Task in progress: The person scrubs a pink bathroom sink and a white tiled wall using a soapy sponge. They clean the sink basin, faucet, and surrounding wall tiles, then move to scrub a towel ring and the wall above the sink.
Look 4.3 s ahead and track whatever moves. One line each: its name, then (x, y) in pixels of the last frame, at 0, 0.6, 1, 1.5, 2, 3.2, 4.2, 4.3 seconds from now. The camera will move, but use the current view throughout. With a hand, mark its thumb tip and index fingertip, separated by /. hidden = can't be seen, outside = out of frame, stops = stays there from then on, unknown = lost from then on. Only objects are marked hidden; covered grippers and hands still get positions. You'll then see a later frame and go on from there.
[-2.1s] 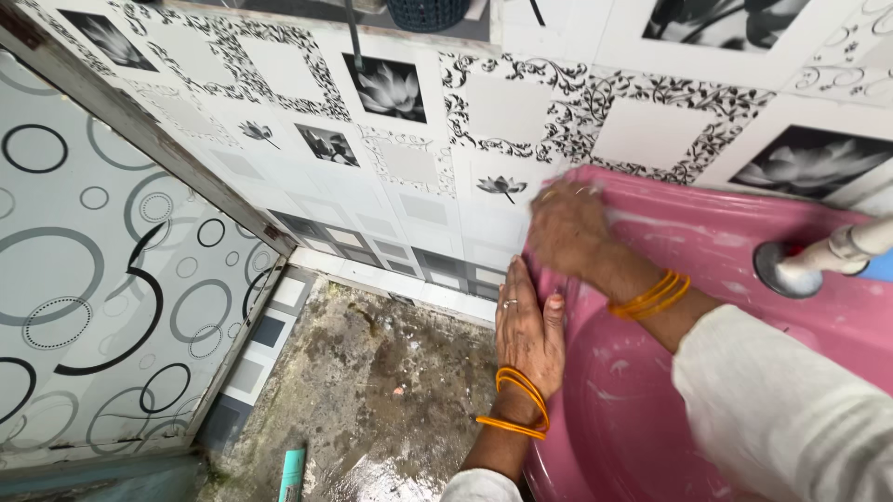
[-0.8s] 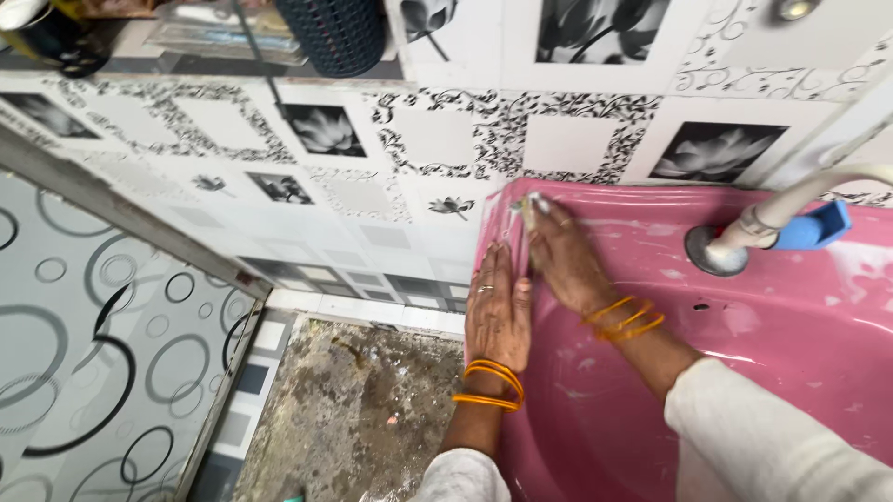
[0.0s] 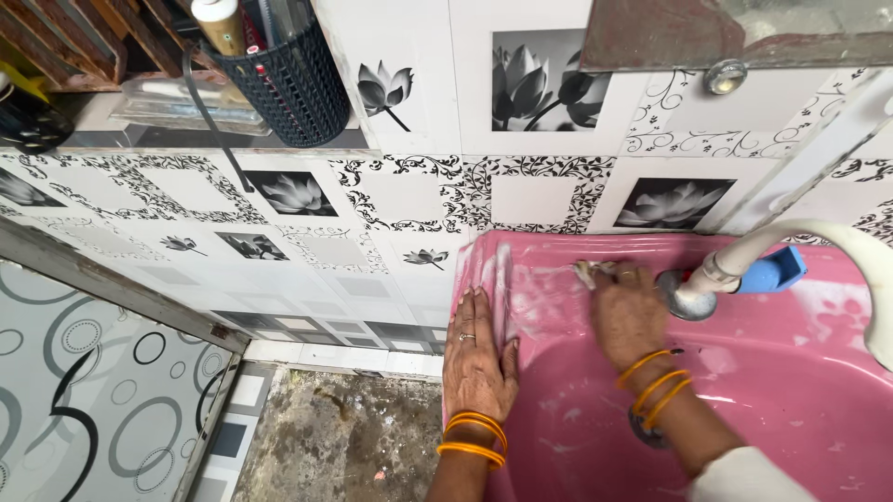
yellow-green soapy sponge: (592, 273) (546, 277) (595, 240) (557, 245) (519, 301) (430, 372) outside outside
left hand: (510, 338)/(475, 287) (510, 337)/(478, 285) (513, 329)/(477, 285) (509, 327)/(475, 283) (502, 324)/(471, 286) (425, 410)/(411, 376) (543, 423)/(510, 381) (570, 435)/(530, 385)
right hand: (595, 285)/(592, 270) (556, 302)/(550, 283) (595, 261)/(587, 236) (563, 260)/(550, 243) (540, 332)/(517, 315) (445, 399)/(434, 384) (513, 496)/(503, 439) outside/(516, 472)

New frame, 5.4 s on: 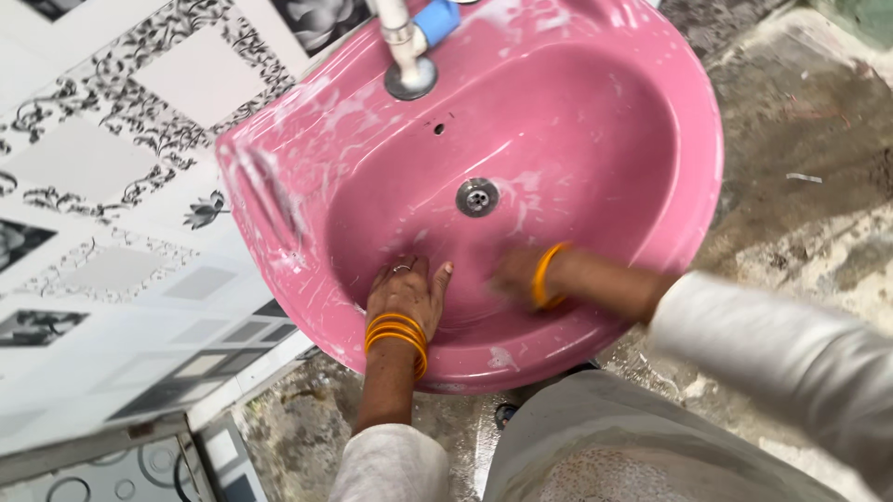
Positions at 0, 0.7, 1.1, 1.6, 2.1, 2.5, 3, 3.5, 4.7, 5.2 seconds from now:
yellow-green soapy sponge: hidden hidden hidden hidden hidden (541, 290) (457, 306) (438, 190) (470, 307) (332, 331)
left hand: (448, 263)/(423, 267) (488, 274)/(467, 263) (481, 258)/(451, 231) (500, 251)/(474, 226) (513, 250)/(486, 227) (483, 255)/(449, 240) (440, 250)/(417, 248) (431, 255)/(404, 244) (415, 258)/(400, 241) (236, 372)/(260, 318)
right hand: (510, 295)/(506, 291) (565, 204)/(559, 181) (478, 197)/(468, 180) (571, 256)/(553, 216) (601, 230)/(582, 208) (549, 301)/(545, 290) (459, 300)/(460, 294) (437, 220)/(426, 188) (486, 328)/(479, 312) (394, 362)/(362, 349)

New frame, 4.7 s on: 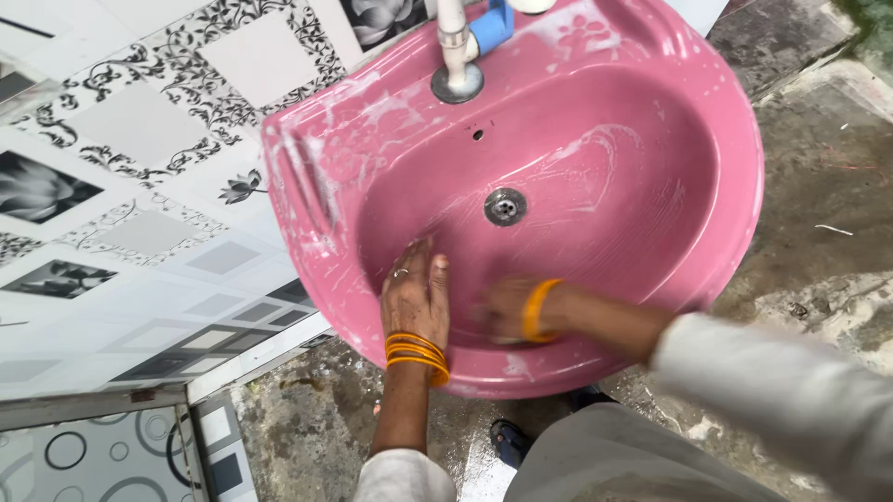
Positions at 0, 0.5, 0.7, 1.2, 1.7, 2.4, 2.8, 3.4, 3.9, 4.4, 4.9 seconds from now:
yellow-green soapy sponge: (481, 312) (346, 314) (290, 246) (475, 257) (694, 271) (745, 42) (714, 2) outside outside outside outside
left hand: (437, 255)/(424, 237) (251, 339)/(278, 293) (245, 338)/(277, 295) (385, 281)/(376, 247) (656, 313)/(630, 299) (759, 141)/(728, 86) (742, 79)/(709, 29) (717, 30)/outside (723, 22)/outside (712, 29)/outside (705, 38)/outside
right hand: (495, 334)/(489, 318) (401, 353)/(372, 337) (318, 288)/(293, 264) (467, 396)/(436, 385) (709, 302)/(708, 309) (760, 76)/(741, 51) (735, 25)/(713, 7) outside outside outside outside

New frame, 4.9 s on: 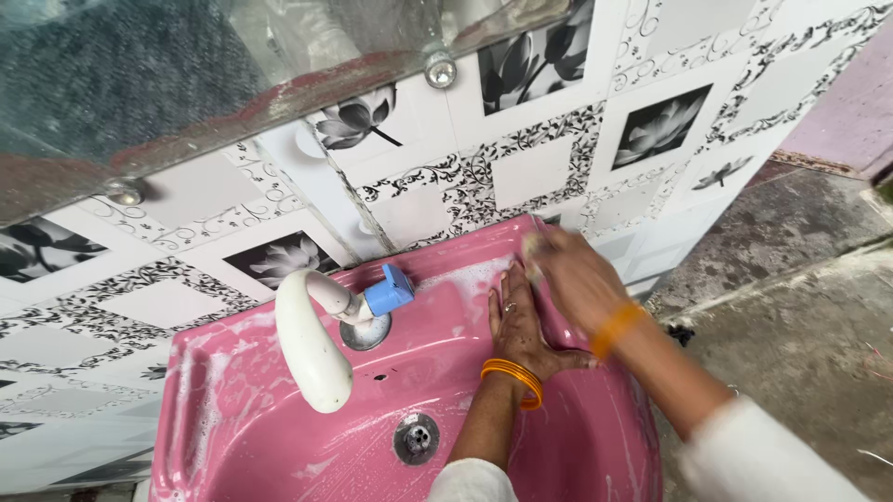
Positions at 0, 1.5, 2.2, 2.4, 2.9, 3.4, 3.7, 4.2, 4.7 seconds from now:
yellow-green soapy sponge: (536, 243) (440, 308) (441, 266) (441, 253) (455, 257) (447, 256) (434, 290) (444, 296) (400, 281)
left hand: (595, 370)/(513, 263) (421, 406)/(410, 364) (384, 354)/(356, 331) (386, 337)/(362, 316) (380, 337)/(360, 315) (378, 336)/(360, 315) (379, 337)/(361, 315) (383, 338)/(366, 317) (385, 337)/(368, 319)
right hand: (544, 270)/(538, 262) (449, 335)/(428, 306) (445, 358)/(430, 332) (458, 295)/(436, 272) (469, 267)/(456, 253) (460, 284)/(438, 265) (436, 304)/(429, 285) (452, 300)/(445, 283) (409, 313)/(393, 286)

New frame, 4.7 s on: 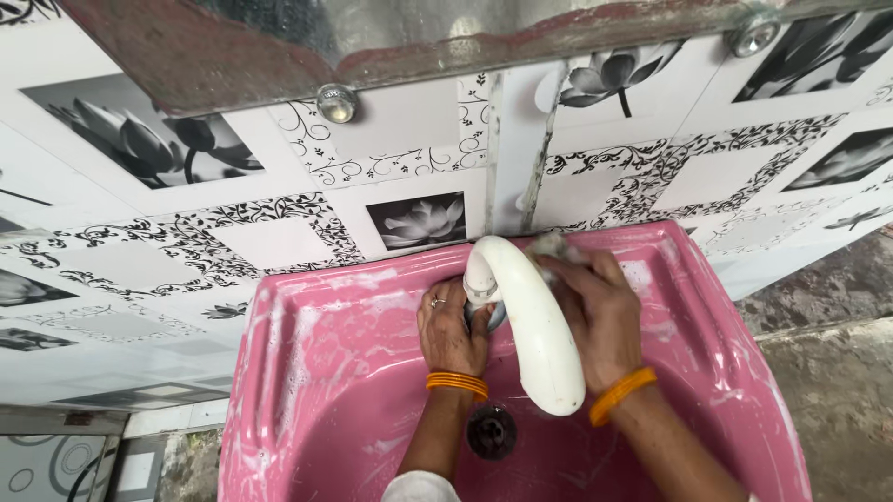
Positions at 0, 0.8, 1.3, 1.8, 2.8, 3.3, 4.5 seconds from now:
yellow-green soapy sponge: (553, 252) (525, 247) (471, 236) (462, 258) (522, 315) (560, 369) (481, 305)
left hand: (488, 308)/(474, 285) (465, 300)/(469, 256) (414, 263)/(463, 243) (427, 259)/(471, 242) (406, 231)/(505, 208) (415, 235)/(510, 222) (422, 254)/(478, 224)
right hand: (555, 290)/(544, 257) (565, 275)/(534, 251) (505, 234)/(480, 235) (477, 238)/(468, 246) (573, 343)/(541, 322) (590, 398)/(557, 398) (521, 267)/(505, 241)

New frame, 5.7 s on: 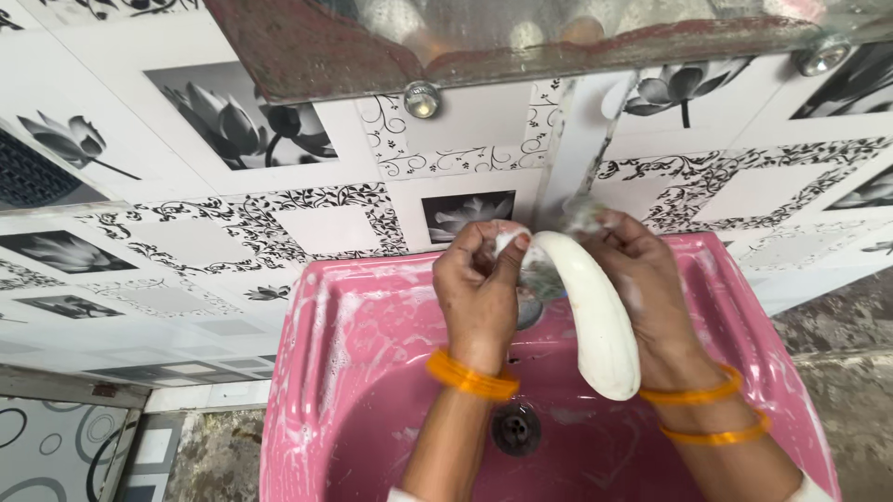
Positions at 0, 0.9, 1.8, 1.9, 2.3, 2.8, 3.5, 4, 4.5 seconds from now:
yellow-green soapy sponge: (544, 271) (622, 271) (528, 296) (531, 301) (540, 319) (529, 308) (538, 298) (528, 305) (505, 289)
left hand: (525, 231)/(523, 227) (570, 317)/(567, 301) (513, 278)/(507, 277) (507, 291)/(510, 286) (503, 317)/(514, 311) (491, 307)/(499, 291) (516, 306)/(513, 287) (509, 304)/(510, 286) (515, 305)/(499, 279)
right hand: (592, 241)/(589, 214) (635, 296)/(648, 256) (557, 276)/(555, 254) (552, 289)/(552, 266) (552, 340)/(545, 308) (531, 362)/(521, 331) (546, 343)/(525, 305) (549, 337)/(529, 308) (529, 312)/(524, 279)

